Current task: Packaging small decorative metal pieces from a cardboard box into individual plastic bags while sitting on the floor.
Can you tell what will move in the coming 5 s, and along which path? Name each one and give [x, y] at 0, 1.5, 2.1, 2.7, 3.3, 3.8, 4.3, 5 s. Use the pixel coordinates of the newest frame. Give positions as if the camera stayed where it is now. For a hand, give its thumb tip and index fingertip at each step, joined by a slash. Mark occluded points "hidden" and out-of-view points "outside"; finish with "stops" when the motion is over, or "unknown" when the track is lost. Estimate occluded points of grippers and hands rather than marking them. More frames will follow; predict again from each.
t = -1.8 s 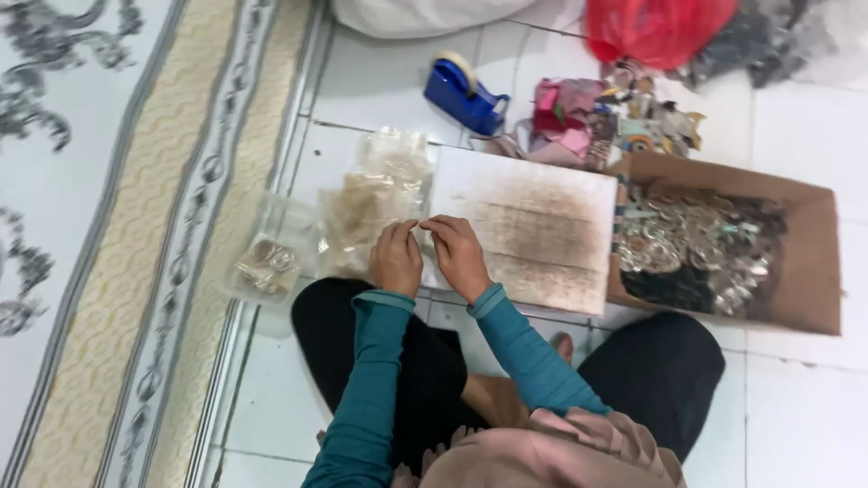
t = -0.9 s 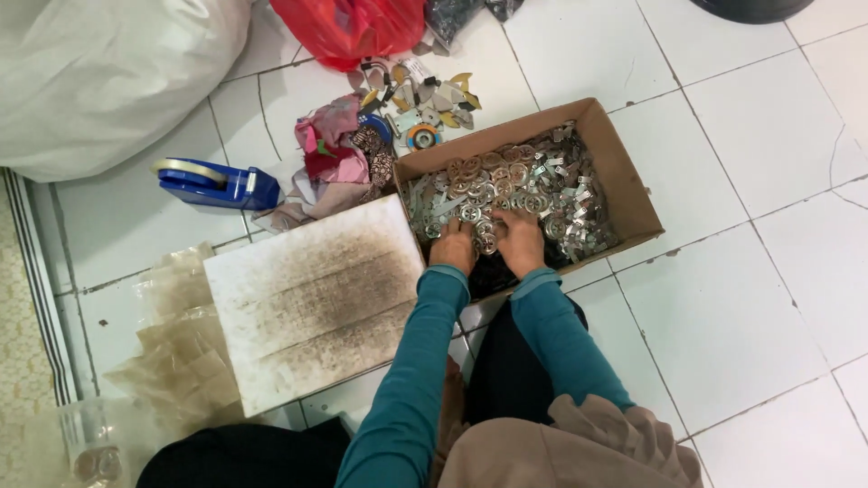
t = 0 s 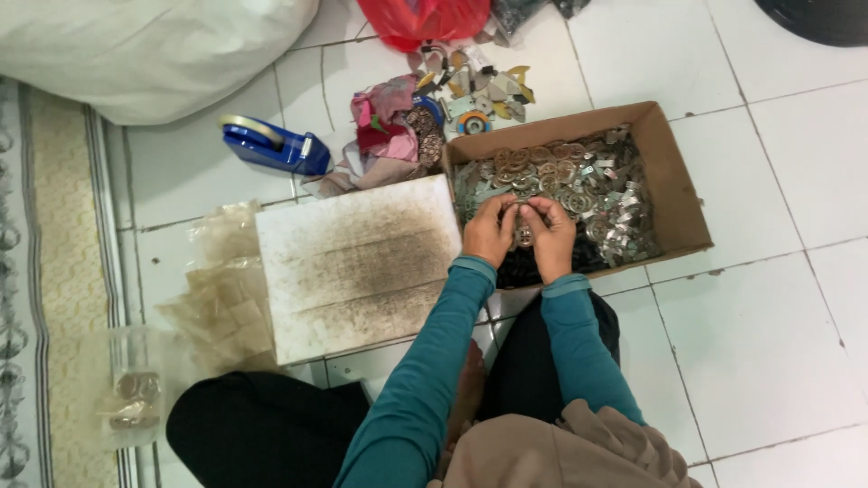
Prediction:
round silver metal ornament: [521, 205] [347, 233] stops
round rose-gold metal ornament: hidden hidden hidden [507, 215] [470, 226] [346, 247] [348, 248] [350, 257]
left hand: [512, 203]/[513, 198] [486, 214]/[499, 205] [497, 243]/[501, 225] [502, 211]/[501, 195] [463, 227]/[465, 215] [347, 252]/[343, 243] [351, 250]/[338, 235] [511, 240]/[512, 217]
right hand: [525, 207]/[529, 202] [504, 186]/[501, 178] [518, 239]/[518, 224] [526, 220]/[517, 210] [482, 224]/[481, 216] [359, 242]/[358, 235] [355, 241]/[357, 236] [535, 201]/[545, 188]

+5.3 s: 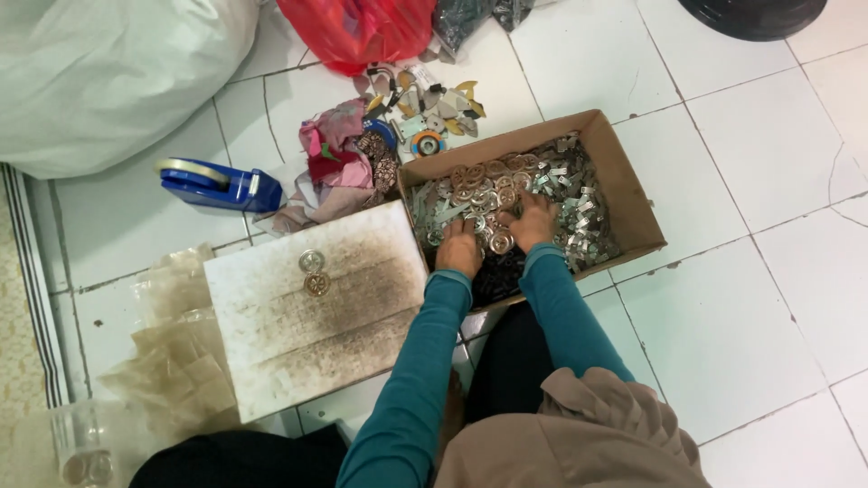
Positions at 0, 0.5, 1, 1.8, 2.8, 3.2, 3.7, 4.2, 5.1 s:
round silver metal ornament: hidden hidden hidden hidden hidden hidden hidden [481, 211] [438, 268]
left hand: [476, 246]/[471, 221] [483, 231]/[465, 194] [487, 214]/[478, 198] [481, 234]/[484, 207] [470, 213]/[487, 185] [476, 218]/[490, 194] [481, 217]/[482, 197] [471, 214]/[463, 194] [432, 269]/[433, 257]
right hand: [501, 214]/[522, 192] [487, 209]/[507, 177] [478, 210]/[481, 189] [498, 220]/[505, 199] [514, 197]/[507, 184] [518, 197]/[515, 185] [496, 214]/[491, 206] [497, 222]/[483, 210] [448, 262]/[442, 259]

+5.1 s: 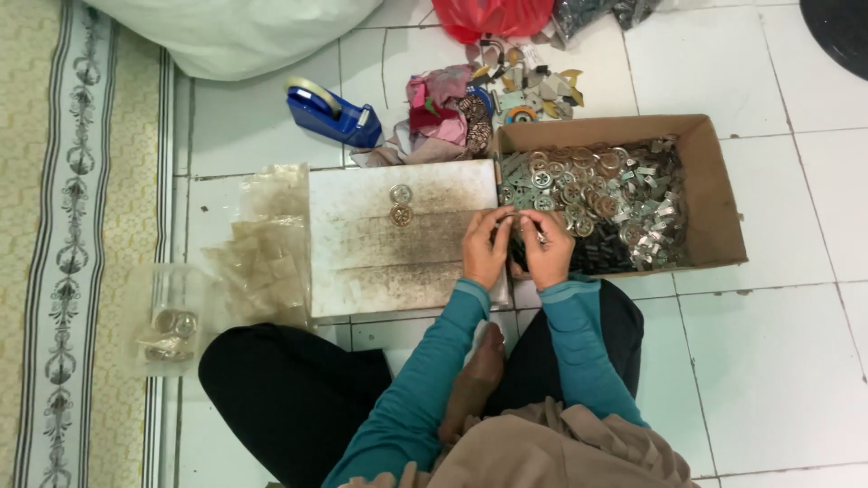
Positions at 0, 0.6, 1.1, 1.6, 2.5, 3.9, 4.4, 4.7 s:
round silver metal ornament: [517, 217] [402, 228] [401, 231] [391, 229] stops
round openwork metal ornament: hidden hidden hidden hidden hidden [436, 194] [392, 164] [391, 173]
left hand: [508, 220]/[512, 207] [398, 227]/[396, 221] [398, 228]/[393, 217] [481, 199]/[492, 187] [521, 231]/[524, 228] [430, 196]/[426, 193] [385, 171]/[382, 168] [386, 174]/[378, 161]
right hand: [525, 216]/[521, 211] [411, 224]/[409, 219] [406, 226]/[408, 221] [504, 196]/[500, 189] [549, 227]/[553, 216] [444, 190]/[445, 183] [405, 167]/[407, 167] [403, 169]/[406, 166]

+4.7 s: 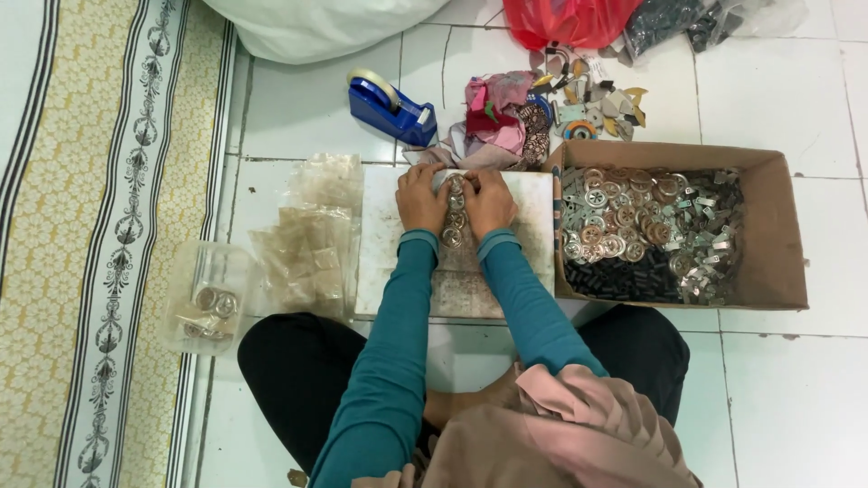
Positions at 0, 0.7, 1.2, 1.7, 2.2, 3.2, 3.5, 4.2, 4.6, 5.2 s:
round shiny metal ornament: hidden hidden hidden [600, 235] [524, 245] [455, 259] [447, 266] stops
left hand: [448, 183]/[442, 168] [602, 215]/[618, 209] [570, 252]/[570, 246] [591, 236]/[598, 224] [519, 248]/[519, 234] [452, 259]/[448, 240] [562, 239]/[570, 227] [597, 250]/[597, 241] [594, 238]/[596, 227] [605, 236]/[603, 223]
right hand: [466, 180]/[470, 177] [631, 206]/[630, 196] [594, 248]/[587, 235] [604, 232]/[608, 226] [528, 245]/[533, 235] [459, 251]/[468, 239] [566, 233]/[569, 223] [611, 237]/[628, 221] [625, 229]/[625, 224] [633, 233]/[639, 211]

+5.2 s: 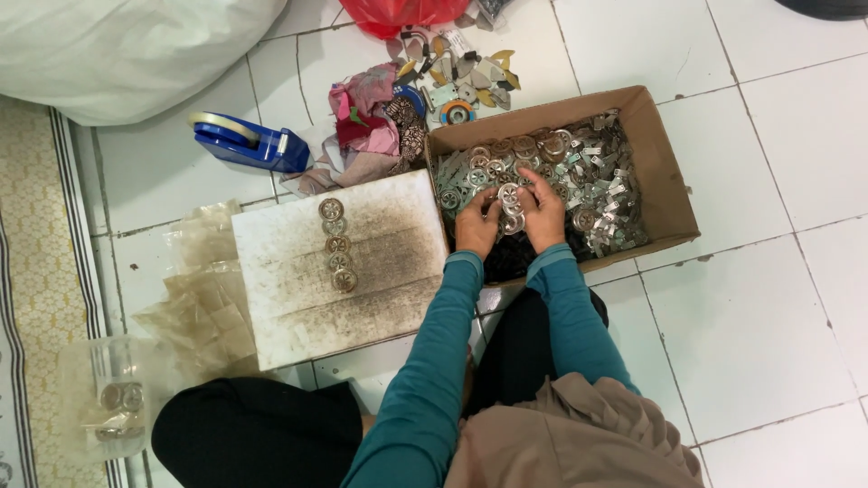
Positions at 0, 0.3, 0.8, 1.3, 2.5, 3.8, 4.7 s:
round silver openwork ornament: [510, 195] [503, 196] [498, 195] [495, 195] [346, 194] [339, 201] [339, 201]
left hand: [498, 200]/[496, 187] [494, 204]/[495, 193] [484, 199]/[488, 191] [484, 188]/[492, 188] [341, 190]/[341, 186] [484, 227]/[486, 201] [482, 223]/[479, 204]
right hand: [519, 191]/[519, 168] [514, 189]/[512, 174] [508, 190]/[506, 183] [506, 194]/[504, 186] [350, 193]/[345, 180] [513, 198]/[512, 188] [501, 195]/[506, 192]

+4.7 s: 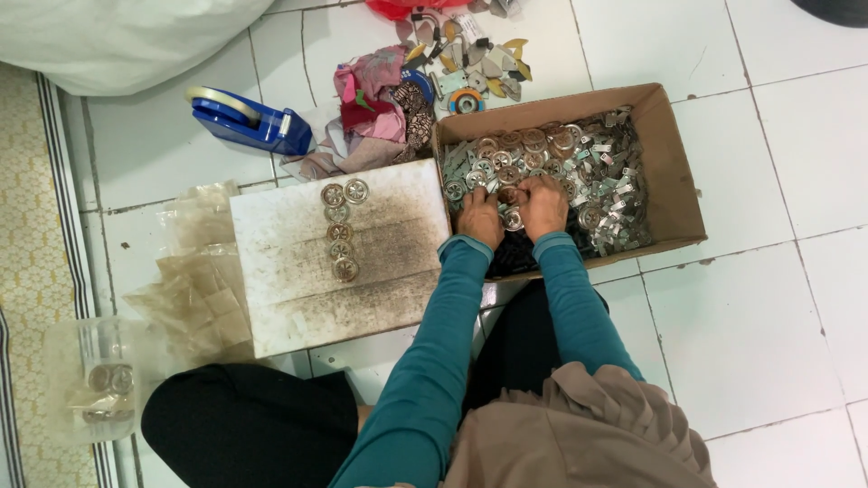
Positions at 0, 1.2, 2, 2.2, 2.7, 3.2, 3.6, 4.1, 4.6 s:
round bronze metal ornament: [510, 195] [402, 204] [363, 209] [358, 216] stops
round silver ring ornament: hidden hidden hidden hidden hidden [507, 189] [507, 191] [509, 189] [405, 220]
left hand: [497, 220]/[494, 200] [393, 214]/[385, 217] [364, 215]/[349, 216] [438, 189]/[437, 180] [505, 223]/[500, 212] [495, 203]/[491, 181] [493, 196]/[495, 182] [507, 195]/[504, 187] [398, 224]/[393, 209]
right hand: [518, 192]/[523, 189] [411, 199]/[413, 194] [374, 195]/[383, 196] [449, 169]/[452, 165] [524, 206]/[541, 196] [508, 196]/[509, 183] [513, 191]/[513, 182] [512, 190]/[512, 183] [414, 211]/[414, 204]

